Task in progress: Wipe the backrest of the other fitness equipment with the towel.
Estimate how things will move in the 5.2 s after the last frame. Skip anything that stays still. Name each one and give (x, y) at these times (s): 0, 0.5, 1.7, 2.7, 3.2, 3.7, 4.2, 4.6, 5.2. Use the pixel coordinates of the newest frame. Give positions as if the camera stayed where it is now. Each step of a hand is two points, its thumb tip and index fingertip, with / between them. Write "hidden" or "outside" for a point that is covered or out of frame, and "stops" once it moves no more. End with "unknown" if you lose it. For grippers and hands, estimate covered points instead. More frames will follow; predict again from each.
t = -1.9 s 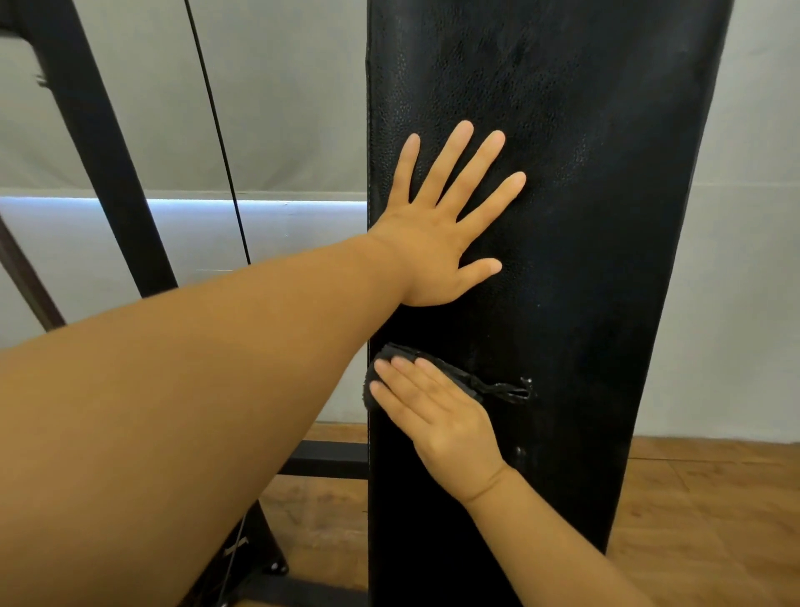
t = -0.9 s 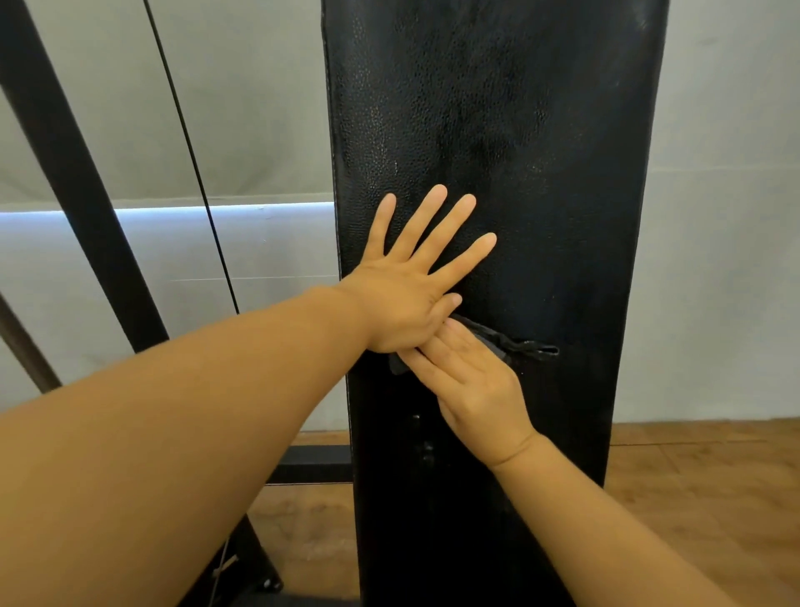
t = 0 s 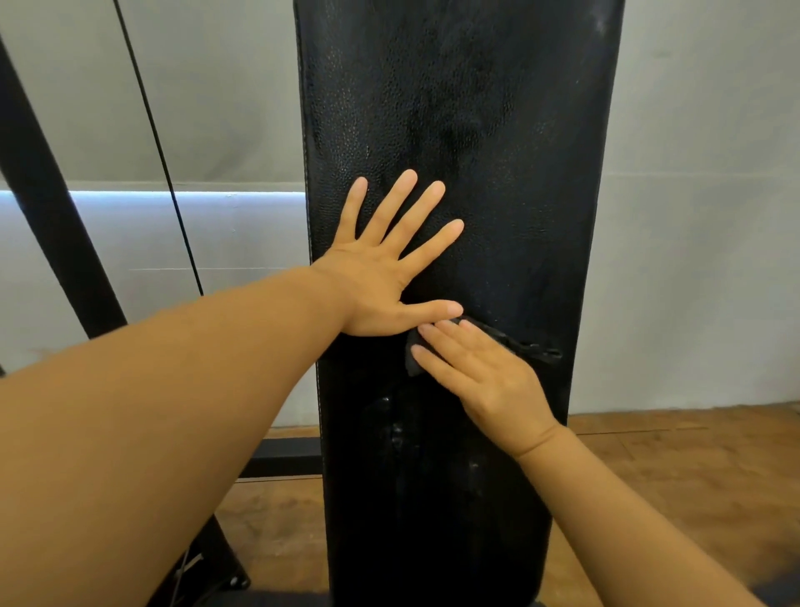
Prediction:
dark gray folded towel: (448, 340) (460, 344) (508, 344) (524, 366) (531, 356) (493, 384) (483, 377) (460, 411) (428, 409)
left hand: (455, 303)/(463, 209) (457, 305)/(462, 207) (437, 312)/(458, 208) (427, 345)/(452, 275) (435, 353)/(454, 274) (435, 351)/(458, 267) stops
right hand: (448, 349)/(420, 332) (471, 364)/(442, 342) (514, 371)/(495, 338) (528, 387)/(510, 353) (538, 381)/(523, 349) (503, 407)/(482, 377) (493, 401)/(470, 373) (471, 425)/(444, 400) (443, 421)/(418, 398)

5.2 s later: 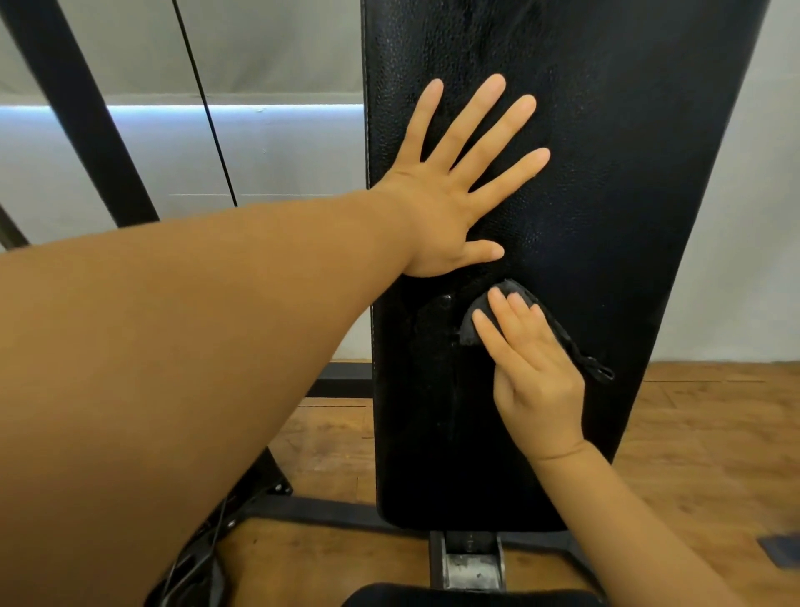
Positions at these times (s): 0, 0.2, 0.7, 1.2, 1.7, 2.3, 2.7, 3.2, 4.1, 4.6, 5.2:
dark gray folded towel: (498, 313) (491, 284) (444, 310) (422, 337) (397, 372) (426, 354) (457, 353) (428, 402) (501, 360) (515, 363) (545, 368)
left hand: (511, 237)/(553, 127) (514, 230)/(552, 131) (511, 230)/(551, 132) (513, 231)/(552, 130) (508, 234)/(546, 139) (503, 240)/(536, 160) (491, 294)/(526, 206) (491, 296)/(524, 207) (494, 294)/(514, 212) (493, 291)/(506, 210) (489, 291)/(508, 211)
right hand: (514, 327)/(486, 300) (503, 305)/(480, 274) (455, 318)/(428, 293) (430, 346)/(398, 322) (389, 391)/(363, 362) (395, 363)/(372, 344) (419, 368)/(392, 349) (438, 419)/(403, 400) (510, 380)/(492, 350) (524, 387)/(513, 356) (555, 389)/(545, 356)

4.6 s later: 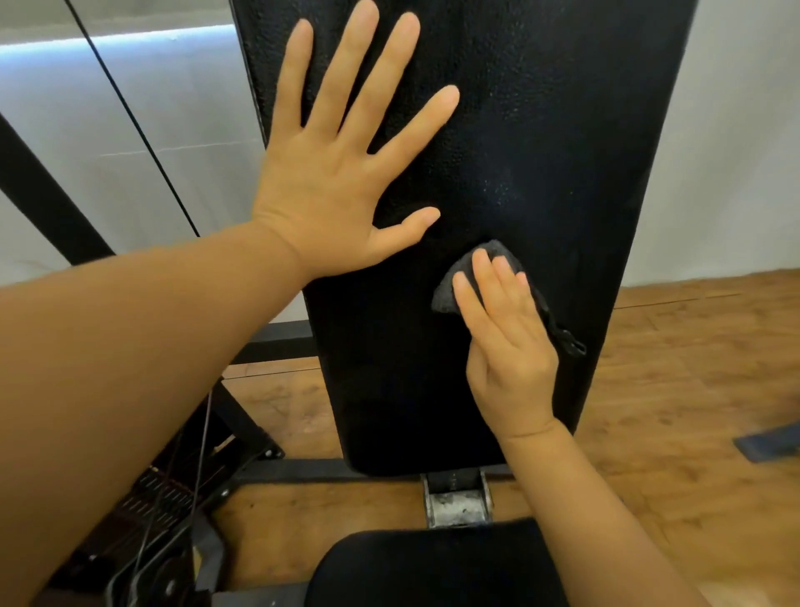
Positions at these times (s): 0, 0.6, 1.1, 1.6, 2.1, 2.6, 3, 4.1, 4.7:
dark gray folded towel: (475, 278) (511, 281) (535, 298) (542, 321) (556, 284) (537, 319) (516, 364) (471, 355) (441, 370)
left hand: (437, 188)/(441, 71) (432, 189)/(443, 70) (434, 189)/(445, 66) (432, 191)/(443, 70) (431, 192)/(444, 92) (426, 206)/(455, 124) (427, 267)/(467, 215) stops
right hand: (488, 306)/(472, 271) (524, 304)/(510, 266) (547, 320)/(532, 285) (538, 352)/(536, 318) (566, 313)/(554, 279) (556, 340)/(529, 319) (533, 376)/(505, 364) (478, 363)/(468, 347) (454, 374)/(436, 362)

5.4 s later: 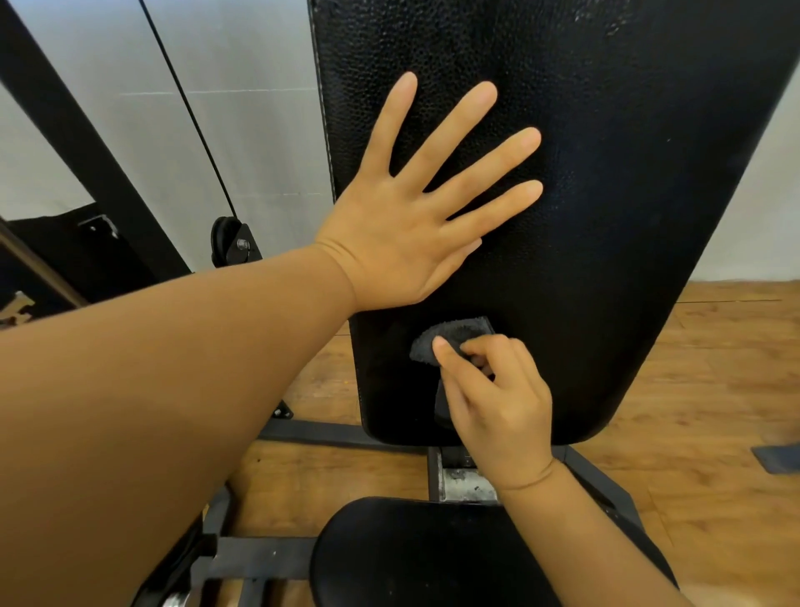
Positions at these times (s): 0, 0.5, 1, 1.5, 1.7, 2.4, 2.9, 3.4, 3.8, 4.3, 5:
dark gray folded towel: (450, 348) (428, 363) (402, 374) (376, 375) (375, 369) (374, 386) (391, 406) (405, 437) (455, 410) (508, 398) (528, 412)
left hand: (484, 217)/(537, 158) (481, 215)/(533, 157) (478, 225)/(532, 162) (478, 225)/(532, 163) (476, 225)/(530, 161) (477, 223)/(530, 161) (477, 224)/(530, 162) (477, 223)/(531, 161) (473, 225)/(525, 164) (473, 276)/(526, 211) (470, 284)/(527, 223)
right hand: (454, 346)/(447, 328) (434, 361)/(425, 343) (409, 381)/(396, 360) (382, 375)/(370, 358) (383, 370)/(368, 352) (381, 390)/(370, 371) (399, 412)/(383, 396) (422, 453)/(398, 440) (463, 418)/(447, 405) (514, 408)/(501, 388) (533, 419)/(529, 402)

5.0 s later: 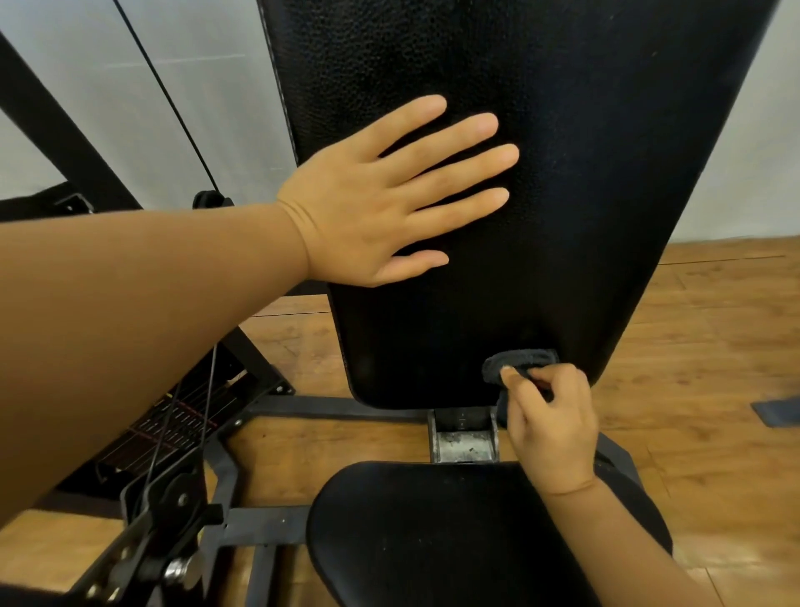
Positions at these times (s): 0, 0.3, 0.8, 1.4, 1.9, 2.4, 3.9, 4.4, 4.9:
dark gray folded towel: (518, 369) (519, 371) (532, 364) (534, 386) (565, 371) (611, 345) (598, 347) (570, 379) (491, 387)
left hand: (448, 235)/(505, 163) (450, 239)/(507, 163) (449, 240)/(506, 167) (448, 238)/(504, 165) (448, 244)/(503, 173) (448, 240)/(504, 168) (453, 249)/(507, 186) stops
right hand: (523, 377)/(517, 359) (526, 378)/(520, 357) (534, 372)/(529, 350) (532, 415)/(533, 382) (569, 387)/(566, 366) (613, 365)/(611, 339) (608, 363)/(600, 337) (562, 390)/(567, 366) (480, 393)/(481, 378)

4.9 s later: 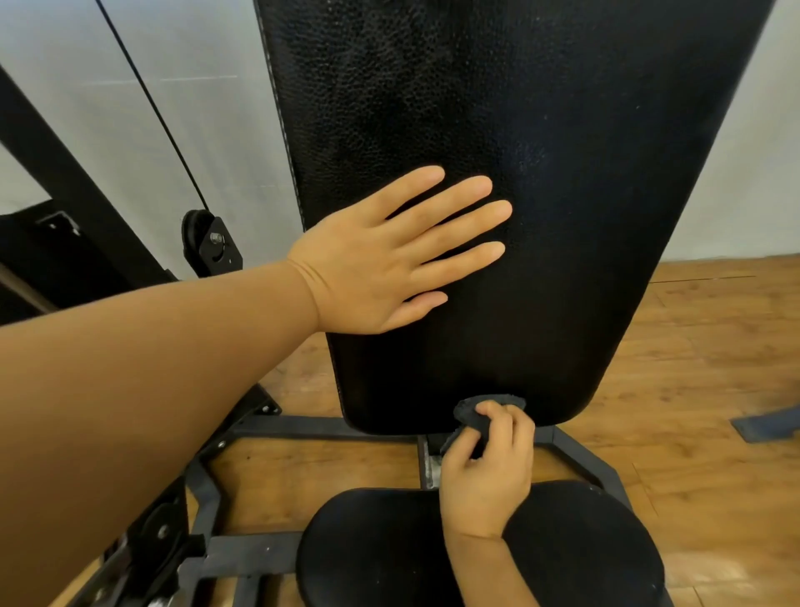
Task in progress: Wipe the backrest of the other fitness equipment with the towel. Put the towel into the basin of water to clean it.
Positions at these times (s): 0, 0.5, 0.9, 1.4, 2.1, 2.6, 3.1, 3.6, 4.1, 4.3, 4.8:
dark gray folded towel: (484, 413) (409, 422) (317, 441) (452, 334) hidden hidden hidden hidden hidden hidden hidden
left hand: (446, 278)/(501, 222) (442, 276)/(496, 219) (443, 297)/(498, 230) (354, 163)/(358, 122) unknown
right hand: (472, 419)/(474, 403) (397, 435)/(398, 411) (315, 444)/(298, 415) (472, 280)/(414, 214) unknown

